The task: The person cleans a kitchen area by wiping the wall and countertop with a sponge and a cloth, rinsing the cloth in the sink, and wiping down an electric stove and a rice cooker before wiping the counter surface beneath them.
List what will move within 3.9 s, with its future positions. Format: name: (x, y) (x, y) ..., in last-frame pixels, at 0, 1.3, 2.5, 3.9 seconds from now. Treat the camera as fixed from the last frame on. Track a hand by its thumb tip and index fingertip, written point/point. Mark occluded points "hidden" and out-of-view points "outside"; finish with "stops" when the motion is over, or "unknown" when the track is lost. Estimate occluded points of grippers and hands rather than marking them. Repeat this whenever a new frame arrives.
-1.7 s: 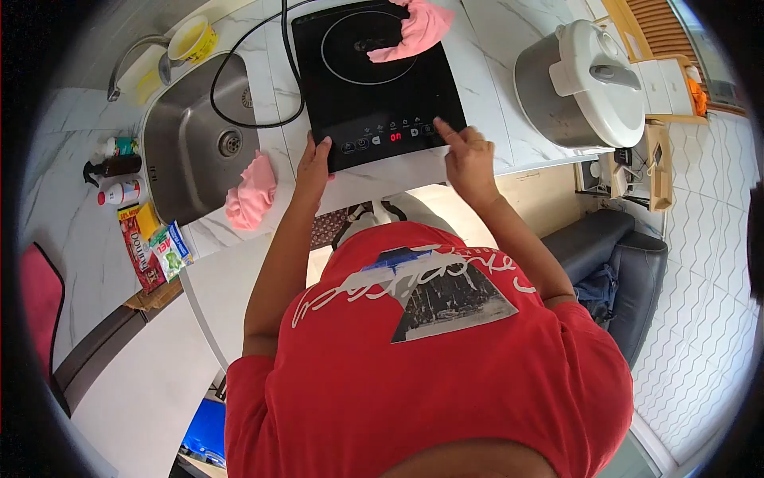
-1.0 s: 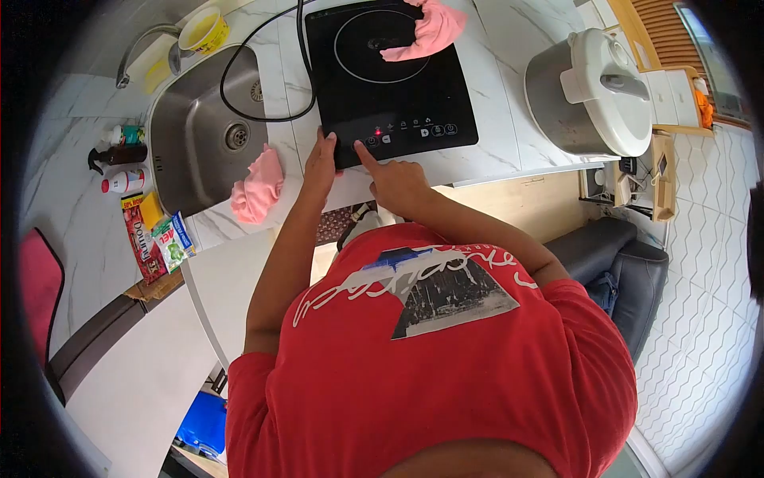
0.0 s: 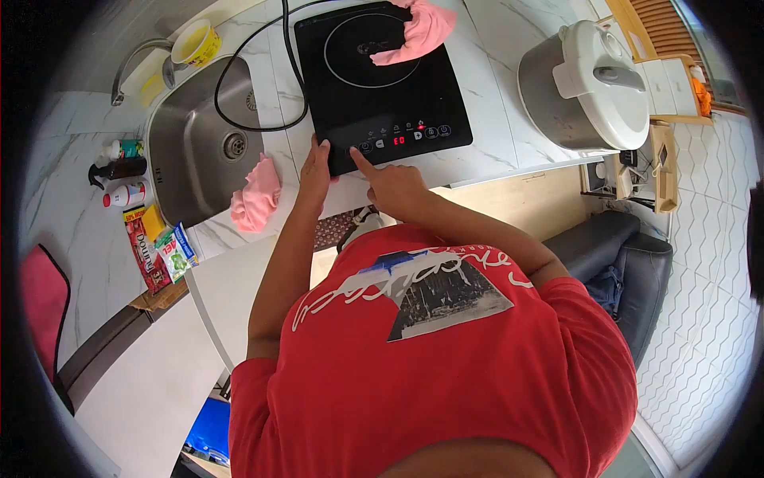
pink cloth: (424, 32) (369, 119) (443, 90) (426, 33)
black power cord: (251, 128) (251, 128) (251, 128) (302, 102)
left hand: (326, 140)/(318, 137) (326, 125)/(306, 116) (316, 133)/(288, 126) (283, 4)/outside
right hand: (376, 190)/(357, 148) (371, 150)/(359, 119) (420, 126)/(417, 95) (404, 50)/(412, 23)

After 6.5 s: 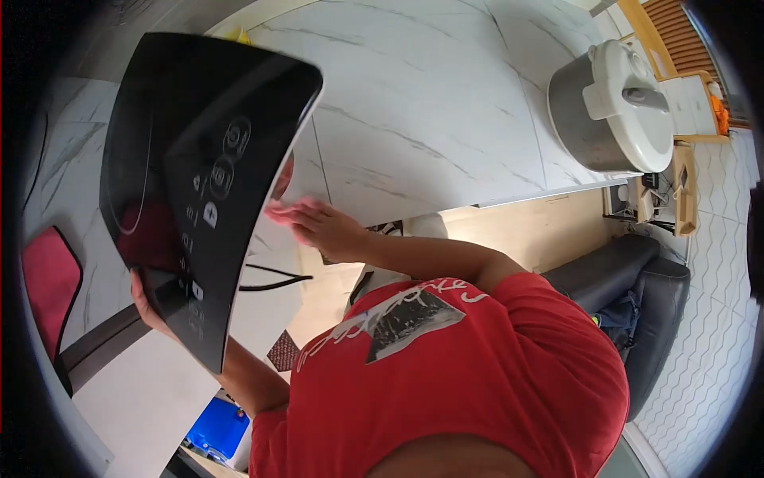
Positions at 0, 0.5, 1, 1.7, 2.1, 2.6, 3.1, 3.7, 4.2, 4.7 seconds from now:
black induction cooktop: (191, 179) (212, 206) (231, 196) (228, 271) (238, 338) (280, 311) (429, 279) (478, 249) (538, 159) (613, 150)
pink cloth: (290, 213) (384, 24) (465, 48) (384, 169) (332, 149) (470, 140) (632, 152) (619, 163) (659, 200) (665, 220)
gray and white rice cooker: (611, 108) (611, 108) (611, 108) (611, 108) (611, 108) (611, 108) (611, 108) (605, 92) (666, 76) (666, 76)
black power cord: (272, 284) hidden hidden hidden hidden hidden (465, 330) hidden hidden (625, 134)
left hand: (139, 290)/(136, 265) (168, 312)/(171, 288) (186, 301)/(191, 280) (215, 373)/(214, 347) (233, 415)/(232, 395) (254, 394)/(253, 373) (390, 377)/(386, 337) (438, 383)/(436, 336) (492, 287)/(471, 225) (646, 185)/(638, 152)
right hand: (308, 235)/(297, 216) (380, 39)/(382, 24) (453, 54)/(456, 45) (393, 189)/(380, 168) (319, 178)/(321, 154) (459, 159)/(466, 132) (630, 167)/(633, 157) (637, 129)/(610, 135) (685, 181)/(636, 157) (669, 188)/(653, 183)

